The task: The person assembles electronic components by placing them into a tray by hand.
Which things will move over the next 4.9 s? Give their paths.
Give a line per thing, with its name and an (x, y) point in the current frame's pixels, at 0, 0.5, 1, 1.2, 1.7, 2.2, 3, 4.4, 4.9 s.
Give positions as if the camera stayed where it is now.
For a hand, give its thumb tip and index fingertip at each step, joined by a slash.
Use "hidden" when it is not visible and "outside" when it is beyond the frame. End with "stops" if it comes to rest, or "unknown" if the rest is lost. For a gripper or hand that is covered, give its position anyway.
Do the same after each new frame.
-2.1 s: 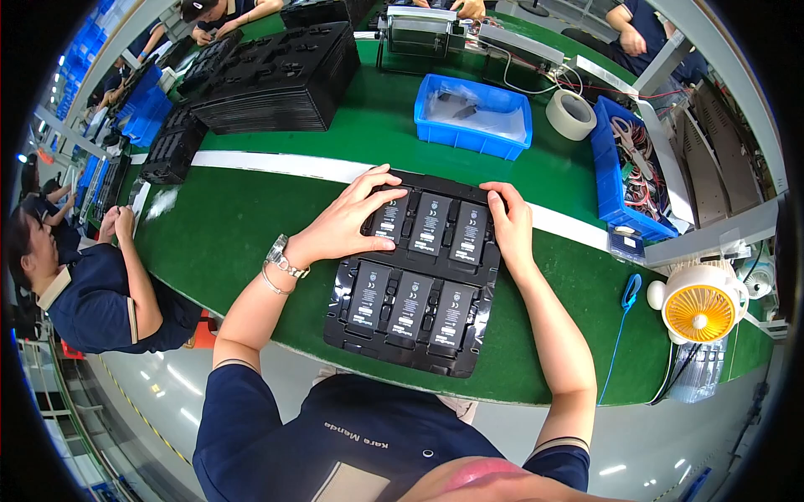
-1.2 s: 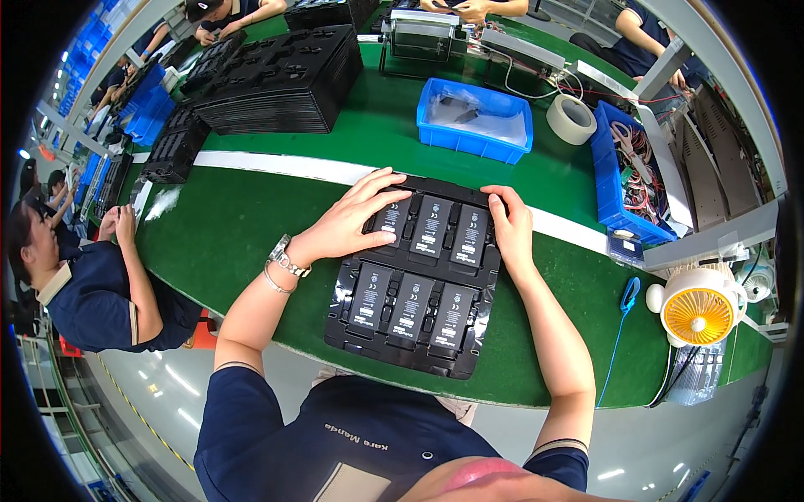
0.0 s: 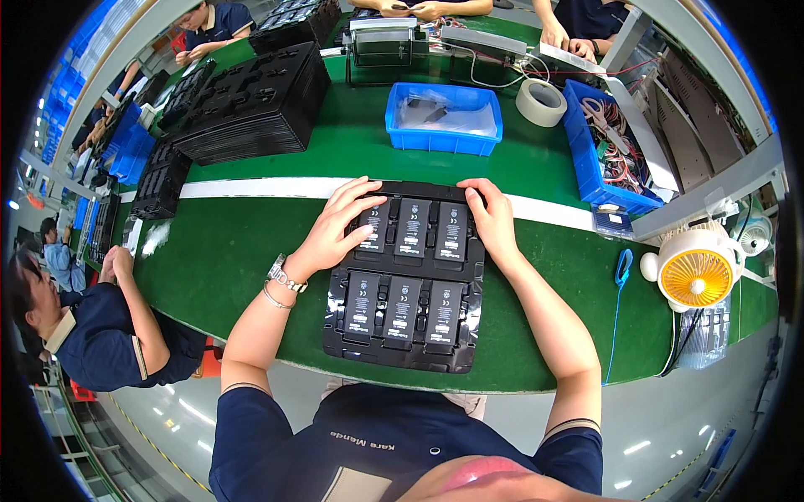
left hand: (373, 233)/(382, 200) (372, 233)/(383, 201) (373, 232)/(383, 201) (373, 232)/(383, 202) (374, 234)/(383, 201) (381, 251)/(385, 198) (380, 238)/(385, 196) stops

